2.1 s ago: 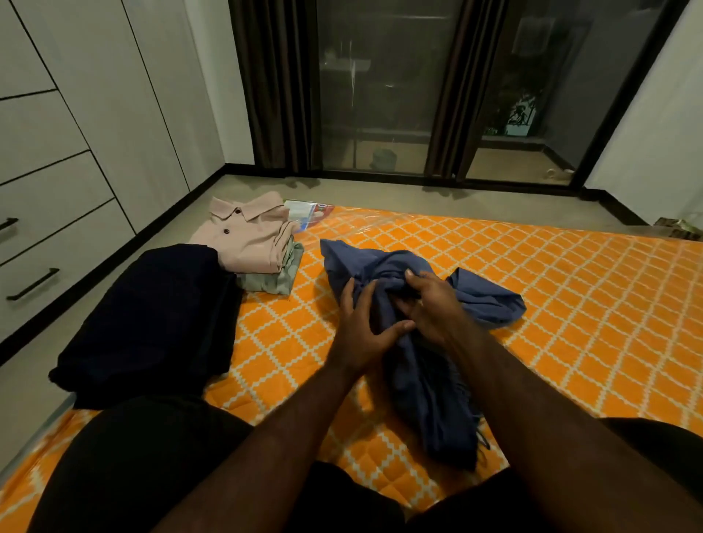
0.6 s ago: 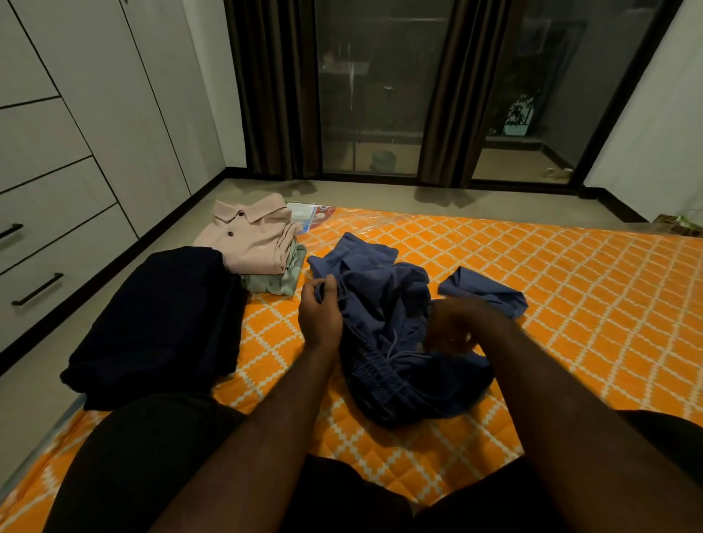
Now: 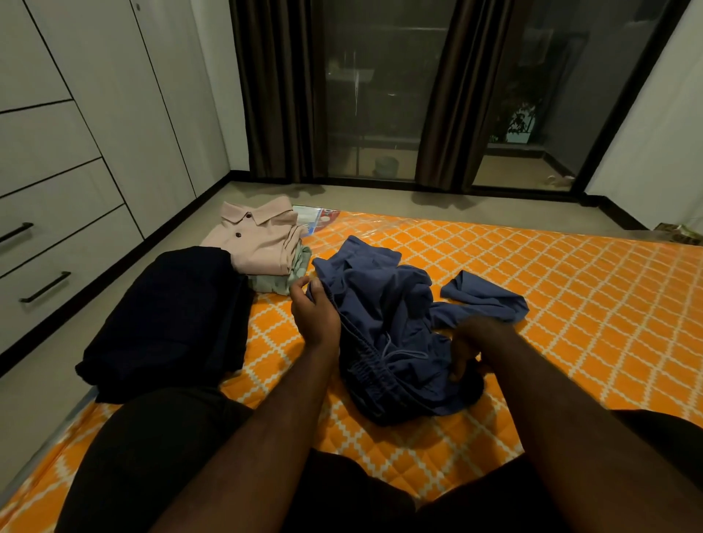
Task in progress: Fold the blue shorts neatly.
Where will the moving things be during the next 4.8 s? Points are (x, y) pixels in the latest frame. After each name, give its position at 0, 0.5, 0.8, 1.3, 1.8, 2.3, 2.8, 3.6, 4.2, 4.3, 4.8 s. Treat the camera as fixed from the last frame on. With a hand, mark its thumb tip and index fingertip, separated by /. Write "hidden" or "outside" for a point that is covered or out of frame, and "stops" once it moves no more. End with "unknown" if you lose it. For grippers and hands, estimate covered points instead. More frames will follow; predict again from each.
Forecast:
blue shorts: (393, 333) (382, 326) (380, 326) (377, 329) (370, 324) (385, 288) (381, 251) outside outside outside outside
left hand: (312, 278)/(311, 279) (343, 275)/(342, 276) (350, 277)/(351, 273) (351, 271)/(351, 266) (367, 284)/(362, 267) (367, 285)/(353, 260) (332, 208)/(328, 202) outside unknown
right hand: (456, 375)/(468, 360) (394, 291)/(382, 270) (375, 293)/(377, 270) (384, 301)/(367, 270) (384, 295)/(379, 254) (403, 251)/(413, 254) (413, 225)/(422, 191) outside unknown

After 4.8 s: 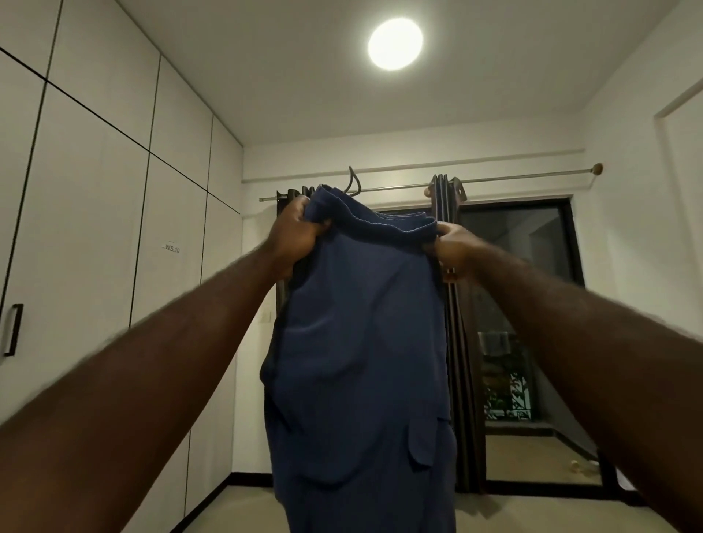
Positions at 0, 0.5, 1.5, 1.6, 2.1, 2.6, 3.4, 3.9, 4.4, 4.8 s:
blue shorts: (362, 368) (357, 335) (343, 514) (347, 522) (357, 519) (376, 527) outside outside outside outside
left hand: (328, 220)/(324, 207) (331, 174)/(323, 171) (328, 354)/(328, 364) (325, 382)/(324, 397) (289, 440)/(325, 461) (318, 444)/(351, 455) (328, 445)/(316, 422) (336, 451)/(298, 414) (320, 453)/(318, 446) (354, 434)/(344, 432)
right hand: (421, 248)/(414, 235) (429, 213)/(415, 211) (426, 383)/(362, 388) (415, 386)/(360, 396) (429, 385)/(373, 396) (434, 398)/(403, 413) (398, 487)/(395, 497) (406, 439)/(398, 443) (385, 427)/(391, 431) (395, 445)/(405, 460)

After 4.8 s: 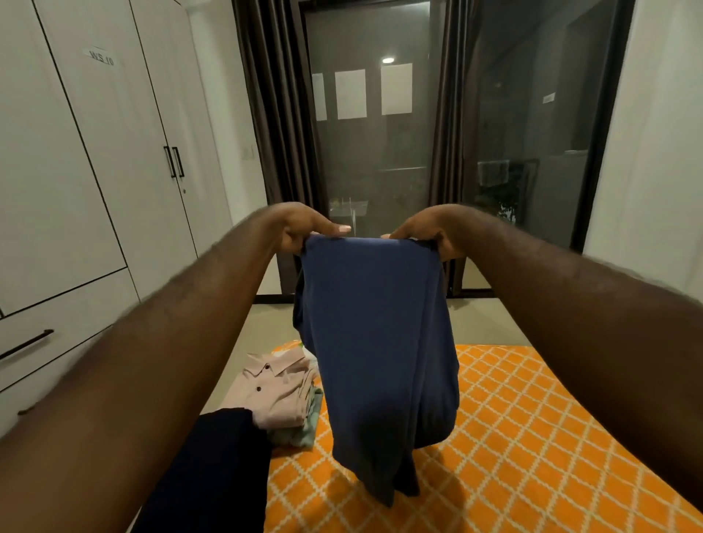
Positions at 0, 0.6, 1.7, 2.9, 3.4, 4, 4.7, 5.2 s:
blue shorts: (376, 352) (372, 349) (388, 276) (395, 441) (393, 440) (394, 431) (390, 443) (391, 445)
left hand: (347, 238)/(336, 239) (352, 256)/(327, 234) (338, 226)/(344, 221) (354, 513)/(352, 465) (350, 500)/(358, 476) (354, 462)/(352, 465) (349, 460)/(344, 464) (329, 492)/(344, 453)
right hand: (391, 246)/(401, 260) (368, 217)/(400, 254) (427, 230)/(420, 221) (463, 523)/(428, 475) (453, 504)/(430, 477) (446, 459)/(453, 473) (445, 464)/(442, 459) (459, 499)/(432, 454)

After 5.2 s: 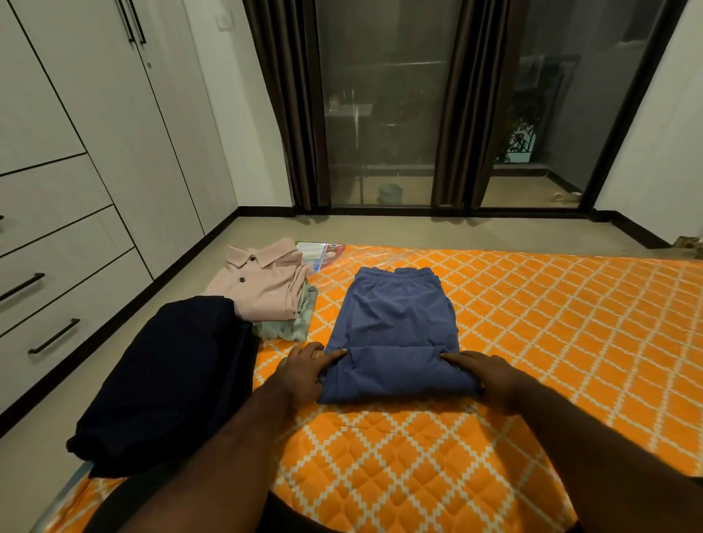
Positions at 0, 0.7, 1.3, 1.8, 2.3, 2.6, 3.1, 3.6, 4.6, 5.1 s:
blue shorts: (395, 341) (392, 318) (391, 331) (392, 350) (393, 349) (394, 340) (396, 350) (406, 371) (393, 377) (400, 385)
left hand: (323, 385)/(341, 348) (336, 352)/(339, 337) (330, 321)/(331, 326) (321, 336)/(319, 326) (336, 381)/(336, 331) (349, 358)/(354, 330) (345, 324)/(333, 329) (350, 334)/(345, 317) (383, 362)/(369, 349) (399, 360)/(383, 375)
right hand: (469, 396)/(442, 351) (451, 360)/(442, 331) (446, 323)/(445, 338) (459, 343)/(461, 329) (459, 391)/(445, 339) (462, 371)/(443, 341) (448, 330)/(455, 353) (456, 347)/(466, 345) (404, 362)/(419, 363) (405, 361)/(433, 380)

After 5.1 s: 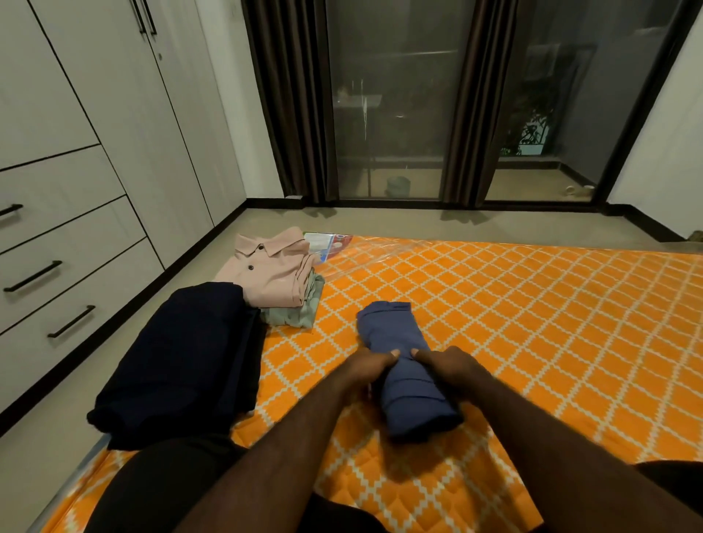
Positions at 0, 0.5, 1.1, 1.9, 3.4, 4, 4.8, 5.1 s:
blue shorts: (404, 371) (398, 365) (386, 332) (174, 329) (172, 336) (105, 383) stops
left hand: (403, 347)/(387, 362) (405, 360)/(398, 363) (386, 321)/(383, 324) (148, 305)/(140, 287) (177, 255)/(167, 255) (151, 215)/(168, 231) outside outside
right hand: (408, 348)/(436, 368) (404, 340)/(408, 363) (397, 308)/(383, 315) (176, 287)/(197, 292) (245, 260)/(251, 282) (275, 240)/(272, 282) (81, 172)/(54, 228) (54, 187)/(29, 233)

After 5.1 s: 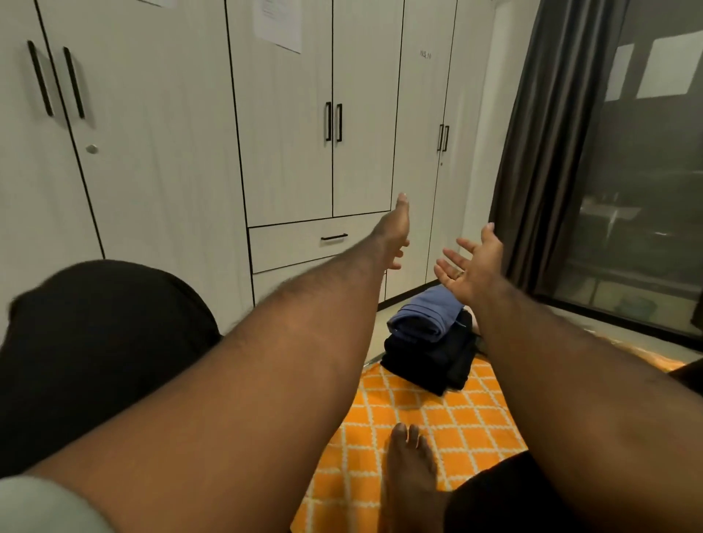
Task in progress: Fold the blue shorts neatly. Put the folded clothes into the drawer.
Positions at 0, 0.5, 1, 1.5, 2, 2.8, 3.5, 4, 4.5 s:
light wood drawer with black handle: (327, 238) (327, 238) (327, 238) (327, 238) (327, 238) (327, 238) (333, 236) (334, 250) (342, 241)
left hand: (407, 195)/(405, 224) (345, 203)/(354, 226) (328, 238)/(337, 255) (318, 215)/(327, 233) (280, 154)/(293, 174) (309, 199)/(301, 204) (324, 219)/(318, 220) (323, 230)/(321, 230) (324, 230)/(319, 233)
right hand: (482, 226)/(450, 240) (406, 207)/(381, 220) (365, 237)/(349, 251) (364, 216)/(348, 229) (334, 154)/(316, 165) (331, 173)/(318, 185) (324, 226)/(325, 230) (324, 246)/(325, 249) (333, 243)/(333, 249)

